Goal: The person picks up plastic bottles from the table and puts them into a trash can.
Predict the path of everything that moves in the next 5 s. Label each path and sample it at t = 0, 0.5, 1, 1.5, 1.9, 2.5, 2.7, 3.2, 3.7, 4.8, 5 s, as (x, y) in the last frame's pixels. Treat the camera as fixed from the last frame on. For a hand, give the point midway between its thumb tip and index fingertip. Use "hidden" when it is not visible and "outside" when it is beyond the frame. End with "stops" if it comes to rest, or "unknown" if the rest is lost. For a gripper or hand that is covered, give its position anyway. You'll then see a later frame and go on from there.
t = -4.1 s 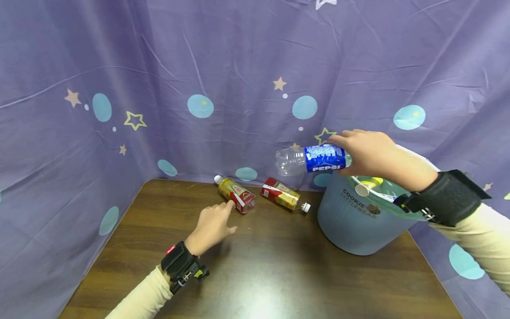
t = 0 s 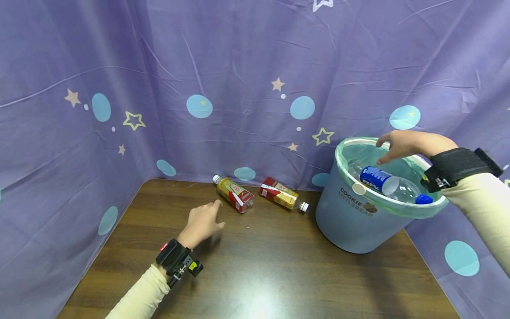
bottle with red and gold label: (234, 194) (234, 194) (234, 194) (234, 194) (235, 195) (235, 196) (235, 197) (233, 201) (232, 204) (265, 214) (272, 218)
left hand: (226, 217) (225, 211) (225, 202) (228, 189) (229, 186) (231, 192) (230, 194) (228, 199) (226, 205) (257, 216) (264, 220)
right hand: (386, 155) (353, 145) (320, 181) (312, 213) (310, 228) (307, 234) (305, 234) (302, 239) (300, 243) (296, 216) (289, 216)

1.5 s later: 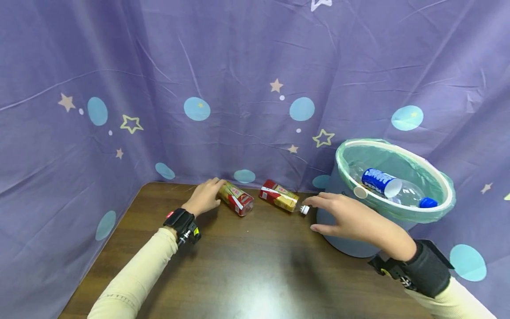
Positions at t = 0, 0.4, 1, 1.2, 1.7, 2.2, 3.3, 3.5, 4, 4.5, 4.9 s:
bottle with red and gold label: (234, 198) (234, 198) (234, 199) (234, 200) (232, 204) (231, 207) (264, 218) (272, 222) (273, 225) (277, 228) (288, 225)
left hand: (227, 192) (228, 189) (230, 195) (229, 197) (227, 202) (225, 208) (257, 220) (264, 224) (272, 226) (269, 230) (252, 229)
right hand: (312, 218) (310, 233) (307, 239) (305, 239) (302, 243) (300, 248) (295, 220) (289, 221) (281, 227) (283, 232) (294, 226)

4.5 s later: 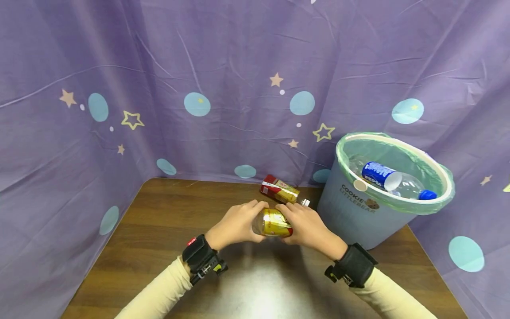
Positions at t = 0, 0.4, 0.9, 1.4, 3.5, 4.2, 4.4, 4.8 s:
bottle with red and gold label: (278, 222) (289, 219) (329, 164) (383, 127) hidden (398, 159) stops
left hand: (270, 224) (254, 224) (249, 228) (248, 230) stops
right hand: (284, 226) (295, 220) (336, 168) (390, 134) unknown

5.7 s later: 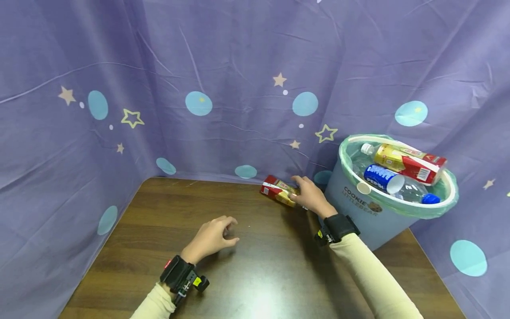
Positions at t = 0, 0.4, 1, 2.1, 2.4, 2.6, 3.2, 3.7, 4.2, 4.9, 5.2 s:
bottle with red and gold label: (283, 192) (282, 191) (279, 191) (277, 189) (275, 187) (272, 188) (276, 190) (321, 151) (367, 132) (377, 155) (375, 163)
right hand: (294, 187) (289, 190) (286, 192) (285, 195) (282, 192) (279, 194) (276, 193) (321, 156) (371, 138) (386, 161) (382, 170)

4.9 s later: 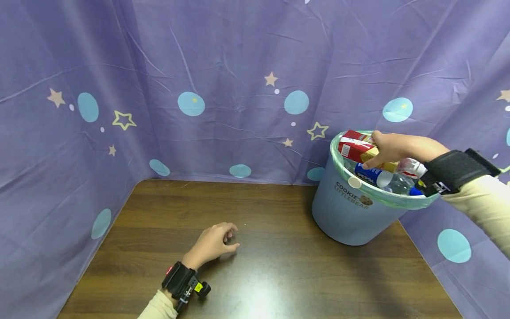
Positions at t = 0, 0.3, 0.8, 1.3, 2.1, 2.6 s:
bottle with red and gold label: (367, 151) (365, 159) (366, 163) (366, 167) (361, 169) (361, 169)
left hand: (242, 241) (240, 241) (241, 241) (244, 241) (248, 241) (249, 223)
right hand: (375, 156) (372, 165) (370, 167) (369, 169) (367, 163) (346, 140)

